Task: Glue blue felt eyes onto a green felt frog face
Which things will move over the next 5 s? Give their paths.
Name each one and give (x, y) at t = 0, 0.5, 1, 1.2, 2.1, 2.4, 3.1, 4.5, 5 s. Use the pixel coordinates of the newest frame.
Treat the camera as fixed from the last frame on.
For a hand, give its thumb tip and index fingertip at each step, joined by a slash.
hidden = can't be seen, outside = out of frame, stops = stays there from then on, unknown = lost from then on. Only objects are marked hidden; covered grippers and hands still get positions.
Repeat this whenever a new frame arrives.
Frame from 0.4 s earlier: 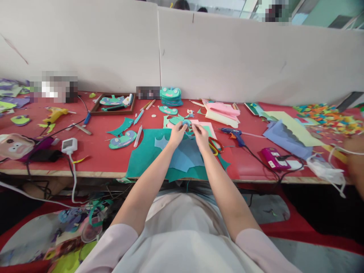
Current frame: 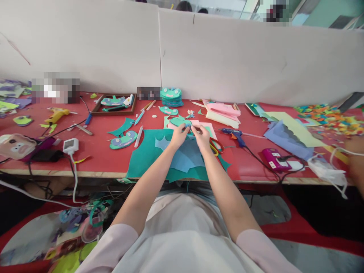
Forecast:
small blue felt circle: (188, 124) (188, 124) (188, 124) (188, 124) (189, 129) (189, 129) (189, 129) (181, 119) (182, 120)
scissors with yellow and red handles: (214, 145) (214, 145) (214, 145) (206, 140) (206, 141) (206, 140) (211, 128) (199, 139) (194, 138)
left hand: (189, 127)/(188, 131) (189, 127)/(188, 130) (186, 125)/(186, 129) (185, 125)/(185, 128) (188, 132)/(188, 134) (188, 132)/(188, 135) (188, 132)/(188, 135) (181, 121)/(182, 125) (181, 121)/(182, 123)
right hand: (193, 126)/(192, 126) (194, 126)/(193, 126) (201, 126)/(199, 126) (205, 138)/(206, 135) (204, 144)/(208, 136) (206, 145)/(207, 137) (210, 132)/(212, 127) (193, 135)/(192, 139) (189, 136)/(191, 140)

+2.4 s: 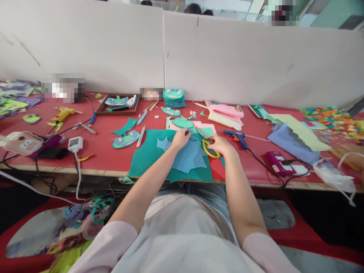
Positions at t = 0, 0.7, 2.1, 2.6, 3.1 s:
small blue felt circle: (191, 130) (191, 130) (183, 120) stops
scissors with yellow and red handles: (208, 142) (213, 130) (200, 140) (195, 139) (196, 139)
left hand: (190, 133)/(190, 135) (190, 133)/(190, 135) (183, 122)/(184, 125) stops
right hand: (208, 146)/(209, 138) (212, 133)/(214, 128) (194, 136)/(194, 140) (191, 137)/(193, 141) (191, 137)/(193, 142)

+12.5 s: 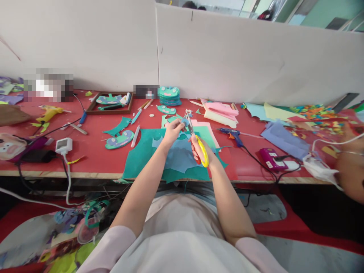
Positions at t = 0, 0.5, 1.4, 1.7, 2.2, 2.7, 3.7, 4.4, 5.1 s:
scissors with yellow and red handles: hidden (199, 142) (203, 140) (204, 140) (202, 142) (211, 148) stops

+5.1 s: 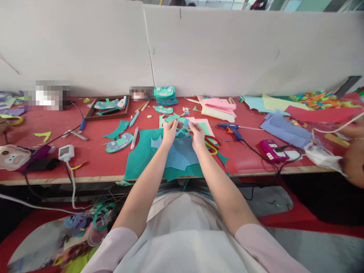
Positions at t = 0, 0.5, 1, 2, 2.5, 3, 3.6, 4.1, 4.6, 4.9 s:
small blue felt circle: (186, 123) (184, 123) (185, 123) (183, 122) (182, 122) (176, 113) (181, 102) (182, 104) (182, 108) (182, 109)
scissors with yellow and red handles: (210, 144) (210, 144) (210, 144) (201, 140) (201, 140) (206, 122) (196, 130) (192, 131) stops
left hand: (177, 119)/(182, 124) (180, 122)/(182, 125) (184, 123)/(184, 125) (180, 122)/(180, 124) (180, 123)/(180, 124) (174, 114)/(174, 115) (180, 102)/(180, 104) (181, 103)/(181, 106) (180, 108)/(180, 111) (180, 110)/(180, 112)
right hand: (190, 122)/(189, 124) (188, 123)/(187, 126) (188, 123)/(187, 125) (200, 136)/(199, 133) (201, 144)/(202, 134) (201, 126)/(201, 121) (189, 127)/(189, 127) (188, 127)/(184, 128) stops

